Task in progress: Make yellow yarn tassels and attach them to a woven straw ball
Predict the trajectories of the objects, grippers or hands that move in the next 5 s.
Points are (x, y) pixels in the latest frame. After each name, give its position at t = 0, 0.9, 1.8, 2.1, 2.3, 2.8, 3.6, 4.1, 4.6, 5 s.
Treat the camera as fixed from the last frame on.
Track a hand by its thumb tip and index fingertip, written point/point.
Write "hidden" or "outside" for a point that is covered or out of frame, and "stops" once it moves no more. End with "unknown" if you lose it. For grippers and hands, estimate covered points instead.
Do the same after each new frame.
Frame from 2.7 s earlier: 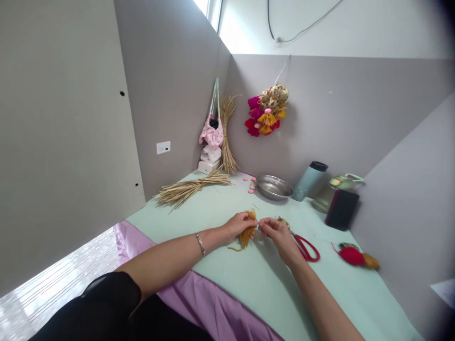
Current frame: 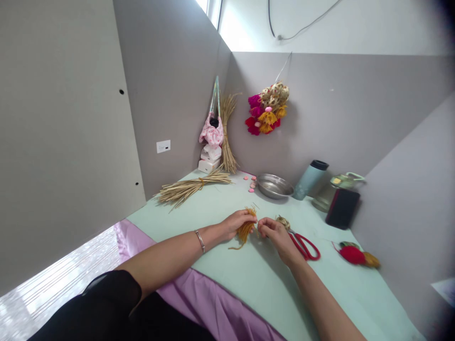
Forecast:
right hand: (255, 222)/(253, 223) (259, 219)/(256, 224) (256, 222)/(253, 223) (260, 219)/(257, 221) (266, 214)/(260, 218) (258, 220)/(256, 225) stops

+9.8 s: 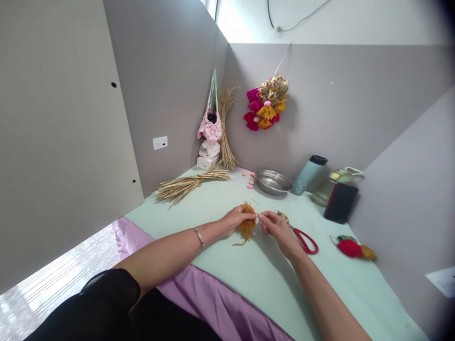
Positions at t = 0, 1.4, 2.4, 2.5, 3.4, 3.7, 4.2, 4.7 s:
left hand: (259, 218)/(256, 216) (246, 211)/(253, 199) (242, 208)/(246, 200) (241, 203)/(245, 197) (255, 213)/(253, 212) (257, 217)/(255, 218) (254, 210)/(251, 212) (258, 215)/(254, 218)
right hand: (258, 214)/(257, 220) (256, 215)/(254, 217) (258, 214)/(256, 215) (256, 215)/(254, 217) (255, 217)/(253, 218) (259, 214)/(258, 214) (246, 228)/(251, 237) (259, 214)/(257, 223)

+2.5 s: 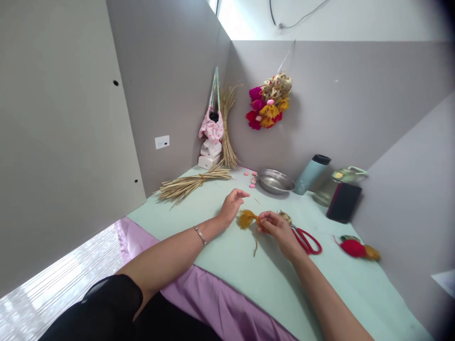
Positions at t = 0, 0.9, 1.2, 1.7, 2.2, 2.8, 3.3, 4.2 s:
yellow yarn tassel bundle: (250, 219) (255, 219) (259, 220) (253, 224) (251, 226) stops
left hand: (244, 203)/(249, 197) (258, 212)/(256, 212) (261, 217)/(259, 218) (258, 210)/(254, 212) (261, 215)/(257, 218) (263, 219)/(259, 221) (261, 218)/(258, 218) (259, 217)/(256, 218)
right hand: (260, 215)/(257, 217) (258, 217)/(256, 218) (263, 214)/(261, 214) (250, 229)/(255, 237) (263, 213)/(261, 223) (258, 215)/(256, 223) stops

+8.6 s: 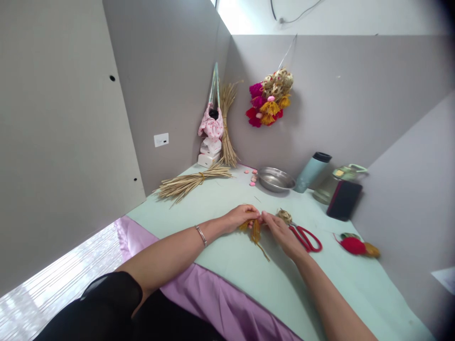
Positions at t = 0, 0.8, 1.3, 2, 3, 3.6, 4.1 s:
right hand: (263, 213)/(260, 219) (259, 216)/(257, 216) (259, 215)/(257, 216) (260, 214)/(256, 218) (267, 219)/(255, 217) (268, 215)/(267, 213) (266, 212)/(263, 214)

